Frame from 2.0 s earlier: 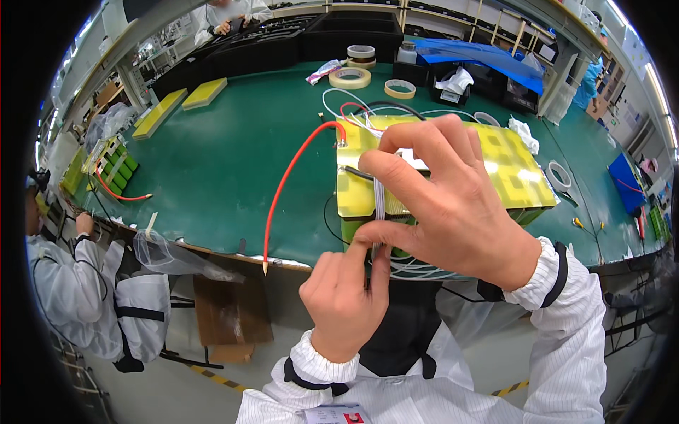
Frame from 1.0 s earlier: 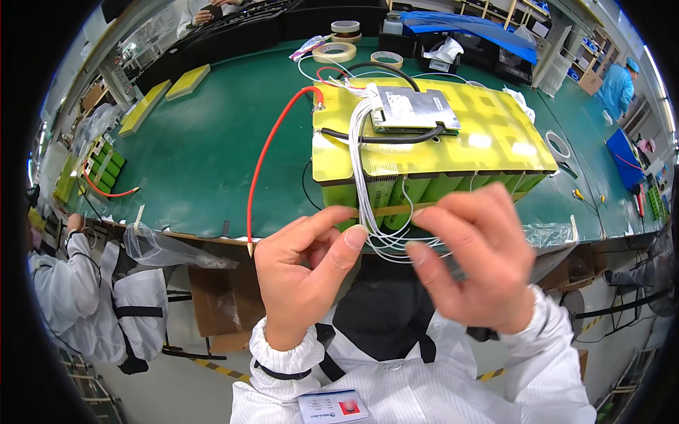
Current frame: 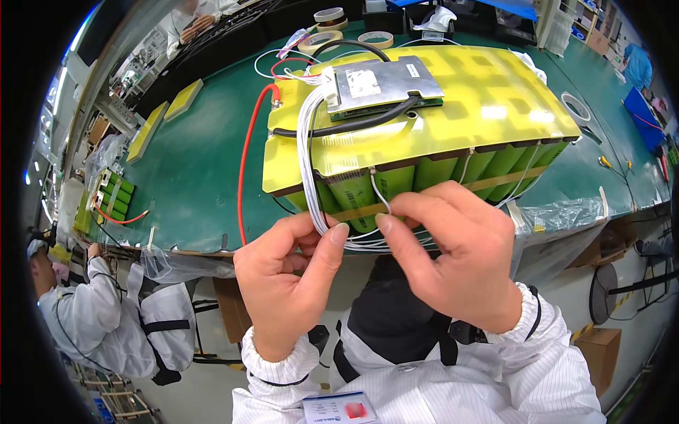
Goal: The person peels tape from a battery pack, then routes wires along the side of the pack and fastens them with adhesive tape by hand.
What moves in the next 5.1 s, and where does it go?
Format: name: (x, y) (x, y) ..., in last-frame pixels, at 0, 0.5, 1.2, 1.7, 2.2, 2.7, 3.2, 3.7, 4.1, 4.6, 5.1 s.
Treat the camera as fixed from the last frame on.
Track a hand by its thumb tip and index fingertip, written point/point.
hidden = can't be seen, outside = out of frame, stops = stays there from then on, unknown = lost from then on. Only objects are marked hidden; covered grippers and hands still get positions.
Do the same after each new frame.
bundle of thin white wires: (321, 225) (313, 222) (323, 234) (329, 241) (324, 240) (317, 235) (316, 233) (318, 235) (317, 236) (317, 235) (312, 230)
left hand: (338, 232)/(330, 222) (336, 222)/(316, 216) (340, 246)/(321, 227) (360, 255)/(338, 234) (344, 245)/(334, 243) (350, 233)/(324, 227) (344, 222)/(326, 216) (347, 232)/(332, 225) (343, 227)/(328, 223) (341, 225)/(318, 223) (345, 226)/(295, 221)
right hand: (390, 221)/(398, 204) (403, 208)/(406, 199) (395, 251)/(393, 229) (412, 254)/(400, 223) (410, 246)/(402, 227) (395, 234)/(395, 220) (402, 237)/(394, 213) (406, 216)/(412, 205) (411, 212)/(416, 206) stops

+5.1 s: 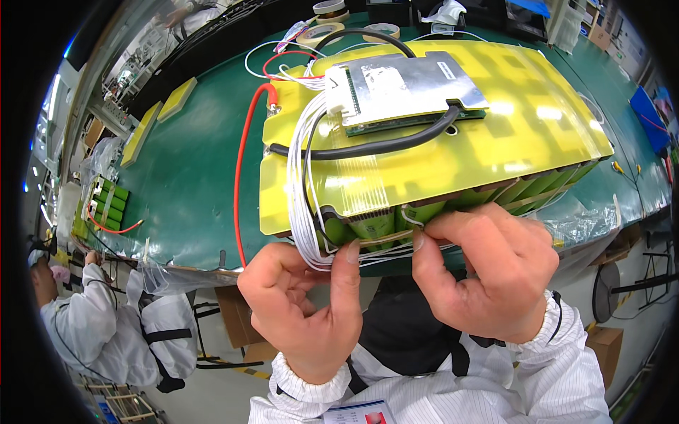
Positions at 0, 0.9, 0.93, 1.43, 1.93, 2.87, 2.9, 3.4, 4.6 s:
bundle of thin white wires: (317, 260) (311, 256) (312, 257) (310, 252) (314, 251) (314, 255) (314, 255) (324, 255) (345, 264)
left hand: (354, 251)/(296, 248) (359, 251)/(278, 234) (360, 250)/(277, 234) (356, 247)/(280, 233) (359, 246)/(281, 231) (379, 241)/(279, 229) (379, 241)/(279, 229) (366, 252)/(282, 239) (384, 272)/(370, 271)
right hand: (431, 235)/(440, 235) (392, 245)/(425, 253) (392, 246)/(426, 254) (406, 231)/(429, 223) (409, 236)/(419, 233) (409, 236)/(429, 232) (408, 236)/(428, 232) (463, 249)/(473, 248) (498, 227)/(492, 214)

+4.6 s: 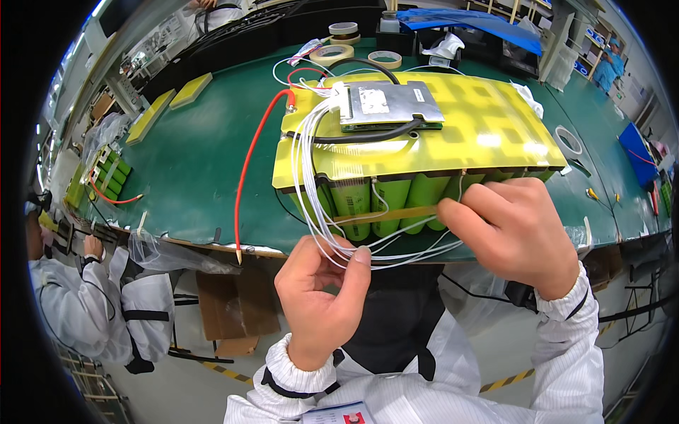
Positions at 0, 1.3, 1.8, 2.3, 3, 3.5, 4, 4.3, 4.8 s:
bundle of thin white wires: (333, 242) (335, 239) (333, 232) (332, 231) (334, 209) (338, 229) (307, 233) (301, 238) (288, 244)
left hand: (366, 254)/(353, 253) (373, 257)/(364, 245) (343, 234)/(320, 222) (324, 229)/(317, 222) (336, 217)/(325, 212) (330, 233)/(326, 227) (324, 235)/(317, 229) (313, 243)/(305, 235) (303, 287)/(294, 266)
right hand: (466, 225)/(460, 211) (416, 283)/(419, 248) (401, 249)/(391, 234) (398, 260)/(391, 247) (420, 223)/(404, 205) (389, 190)/(387, 177) (413, 265)/(412, 249) (431, 250)/(428, 234) (496, 248)/(499, 239)

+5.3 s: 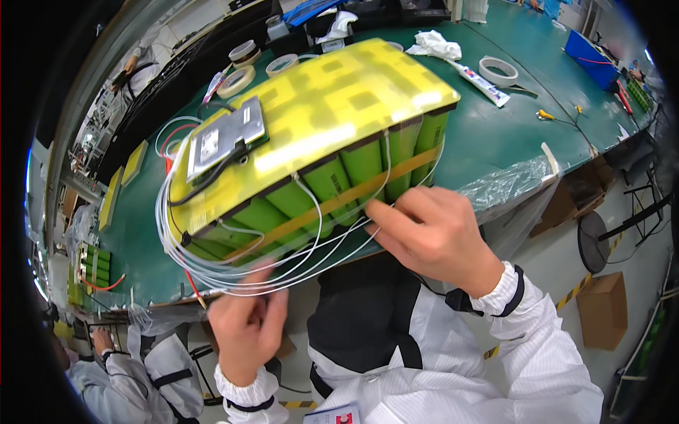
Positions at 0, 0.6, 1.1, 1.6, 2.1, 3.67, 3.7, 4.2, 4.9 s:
bundle of thin white wires: (221, 280) (244, 262) (266, 217) (295, 236) (281, 229) (271, 239) (271, 239) (282, 212) (256, 249)
left hand: (272, 294)/(260, 260) (239, 280)/(232, 261) (237, 285)/(230, 279) (265, 270)/(256, 263) (269, 273)/(270, 255) (265, 257)/(253, 259) (264, 257)/(251, 260) (310, 269)/(297, 247) (309, 252)/(299, 239)
right hand: (388, 223)/(382, 214) (347, 256)/(315, 224) (360, 195)/(394, 189) (373, 253)/(401, 265) (322, 242)/(318, 230) (326, 235)/(327, 226) (327, 236)/(326, 226) (332, 248)/(341, 216) (336, 234)/(331, 224)

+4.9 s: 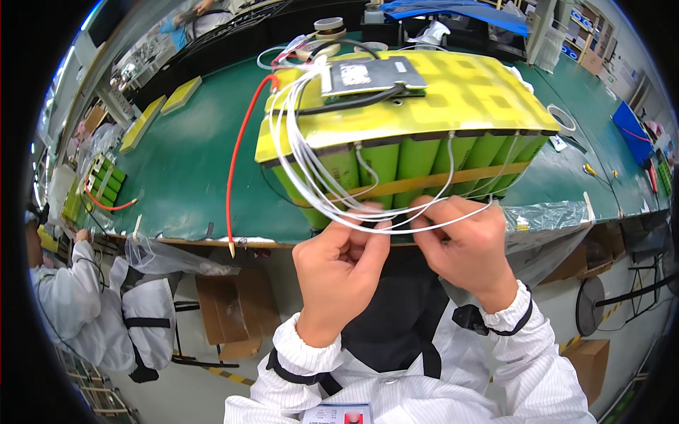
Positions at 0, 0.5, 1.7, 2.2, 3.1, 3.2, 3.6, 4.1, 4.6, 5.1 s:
bundle of thin white wires: (334, 207) (324, 223) (305, 211) (310, 214) (309, 212) (307, 213) (309, 212) (310, 211) (317, 206) (323, 202)
left hand: (386, 226)/(378, 211) (357, 266)/(351, 248) (339, 232)/(337, 218) (330, 232)/(329, 226) (331, 231)/(329, 223) (329, 229)/(327, 221) (329, 229)/(327, 222) (338, 227)/(337, 219) (341, 240)/(327, 240) (368, 259)/(362, 246)
right hand: (415, 217)/(418, 204) (472, 224)/(481, 212) (450, 206)/(458, 192) (439, 204)/(450, 189) (436, 202)/(451, 187) (436, 202)/(451, 187) (435, 203)/(450, 188) (450, 203)/(459, 194) (446, 209)/(467, 187) (484, 206)/(493, 197)

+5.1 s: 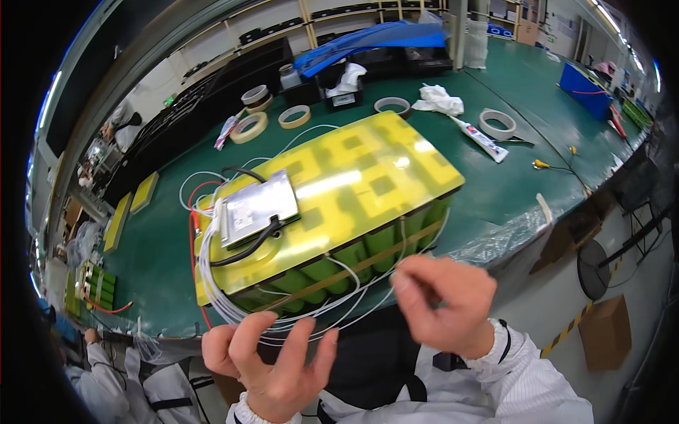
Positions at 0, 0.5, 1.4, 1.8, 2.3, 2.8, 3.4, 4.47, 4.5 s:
bundle of thin white wires: (249, 318) (255, 321) (257, 332) (247, 314) (250, 318) (247, 315) (262, 327) (280, 334) (278, 336)
left hand: (314, 335)/(301, 330) (367, 308)/(364, 305) (371, 320)/(370, 309) (291, 324)/(286, 310) (279, 338)/(271, 330) (286, 323)/(270, 308) (234, 331)/(211, 340) (348, 337)/(352, 331) (344, 339)/(349, 332)
right hand: (399, 274)/(405, 265) (398, 252)/(408, 246) (414, 271)/(405, 260) (380, 291)/(359, 285) (281, 291)/(294, 292) (283, 297)/(290, 295) (447, 220)/(449, 218) (429, 265)/(426, 256) (431, 260)/(427, 250)

